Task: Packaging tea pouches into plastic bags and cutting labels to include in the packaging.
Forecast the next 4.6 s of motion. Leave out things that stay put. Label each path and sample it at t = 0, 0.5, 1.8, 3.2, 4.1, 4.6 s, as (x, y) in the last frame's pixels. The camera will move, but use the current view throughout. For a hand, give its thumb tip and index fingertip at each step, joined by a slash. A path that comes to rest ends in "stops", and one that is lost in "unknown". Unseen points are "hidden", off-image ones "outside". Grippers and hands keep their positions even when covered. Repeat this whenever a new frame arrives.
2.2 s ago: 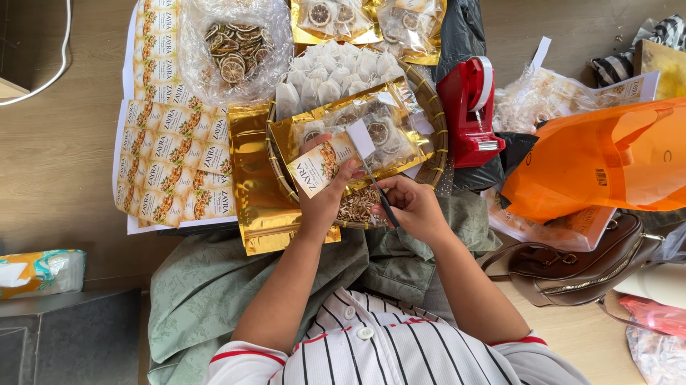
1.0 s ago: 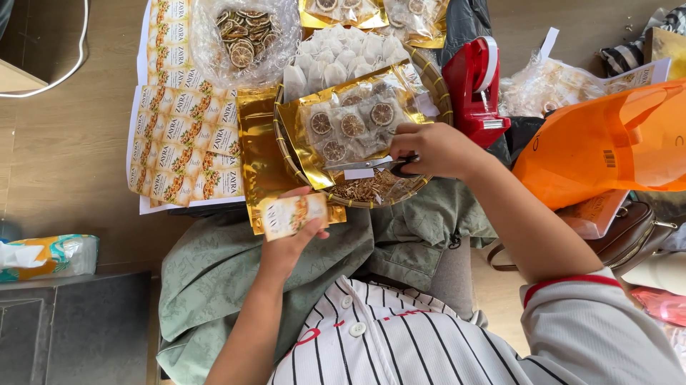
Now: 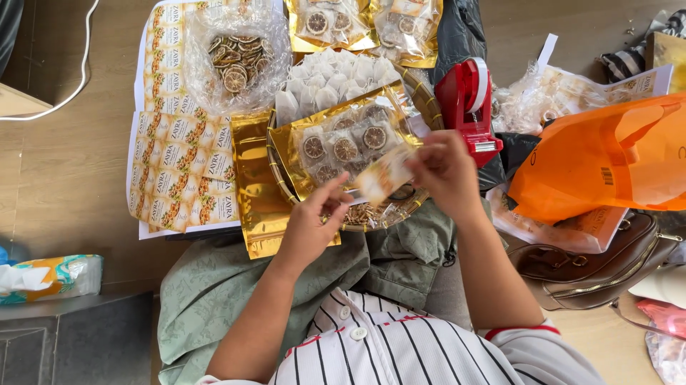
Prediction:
ZAYRA paper label: (386, 174) (458, 108) (463, 117) (378, 161) (371, 153) (366, 153)
gold zip pouch filled with tea bags: (346, 144) (354, 142) (357, 154) (365, 166) stops
left hand: (346, 210)/(348, 175) (381, 190)/(373, 102) (389, 168)/(405, 98) (340, 219)/(328, 150) (342, 214)/(329, 161) (342, 214)/(332, 162)
right hand: (410, 164)/(422, 143) (468, 139)/(474, 115) (488, 142)/(490, 130) (415, 162)/(408, 148) (405, 157)/(405, 143) (398, 171)/(394, 149)

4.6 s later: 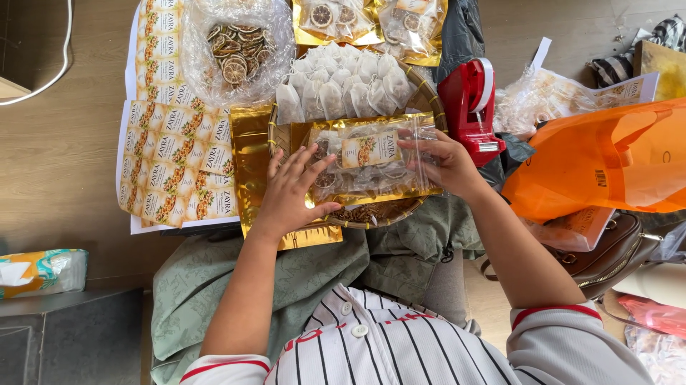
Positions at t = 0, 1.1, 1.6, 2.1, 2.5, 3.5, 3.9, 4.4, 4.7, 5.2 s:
left hand: (344, 210)/(334, 157) (340, 190)/(322, 141) (341, 189)/(322, 140) (341, 191)/(325, 140) (334, 203)/(334, 148) (331, 204)/(343, 162) (331, 204)/(344, 162) (333, 202)/(346, 161) (335, 201)/(347, 161) (334, 197)/(344, 155)
right hand: (402, 167)/(399, 145) (406, 165)/(394, 156) (403, 163)/(398, 155) (397, 166)/(394, 150) (397, 165)/(392, 148) (395, 162)/(382, 151) (400, 161)/(387, 155) (401, 160)/(391, 159) (400, 163)/(391, 151) (424, 138)/(421, 131)

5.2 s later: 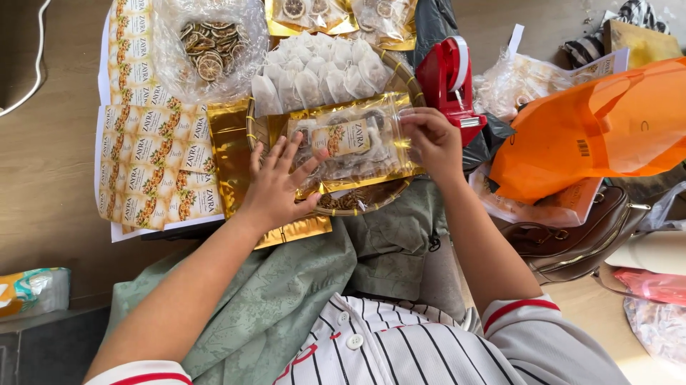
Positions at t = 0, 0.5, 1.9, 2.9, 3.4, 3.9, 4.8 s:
ZAYRA paper label: (341, 138) (338, 130) (360, 194) (357, 189) stops
gold zip pouch filled with tea bags: (345, 145) (341, 135) (360, 196) (359, 191) stops
left hand: (320, 195)/(327, 151) (322, 194)/(323, 145) (301, 134)/(305, 137) (311, 129)/(288, 157) (311, 129)/(289, 157) (312, 131)/(292, 156) (310, 136)/(308, 153)
right hand: (406, 128)/(402, 121) (396, 133)/(399, 117) (355, 124)/(345, 120) (326, 139)/(323, 132) (320, 141)/(322, 142) (320, 138)/(324, 129) (325, 139)/(316, 121)

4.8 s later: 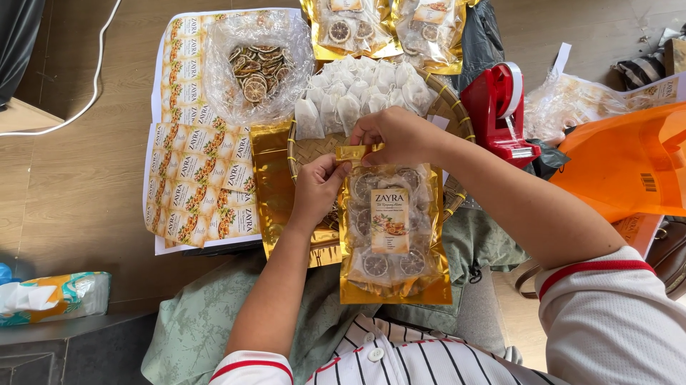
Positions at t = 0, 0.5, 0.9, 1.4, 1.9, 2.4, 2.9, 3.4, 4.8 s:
left hand: (350, 163)/(346, 180) (352, 163)/(349, 177) (345, 163)/(346, 175) (346, 163)/(347, 175) (357, 163)/(354, 173) (341, 157)/(338, 175) (359, 163)/(355, 167) (360, 166)/(356, 163) (352, 164)/(351, 161)
right hand: (365, 167)/(356, 149) (361, 172)/(361, 157) (360, 174)/(363, 162) (360, 170)/(362, 160) (360, 172)/(359, 161) (368, 170)/(372, 158) (366, 171)/(367, 159) (365, 172)/(364, 161) (371, 169)/(370, 157)

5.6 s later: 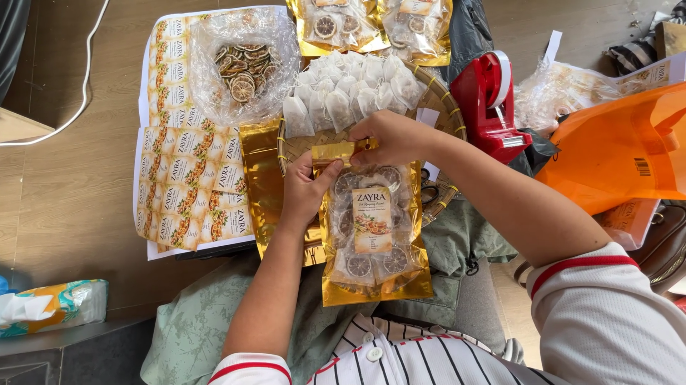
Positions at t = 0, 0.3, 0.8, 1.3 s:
right hand: (352, 165)/(350, 154) (352, 166)/(353, 158) (367, 165)/(368, 155) (363, 165)/(366, 156)

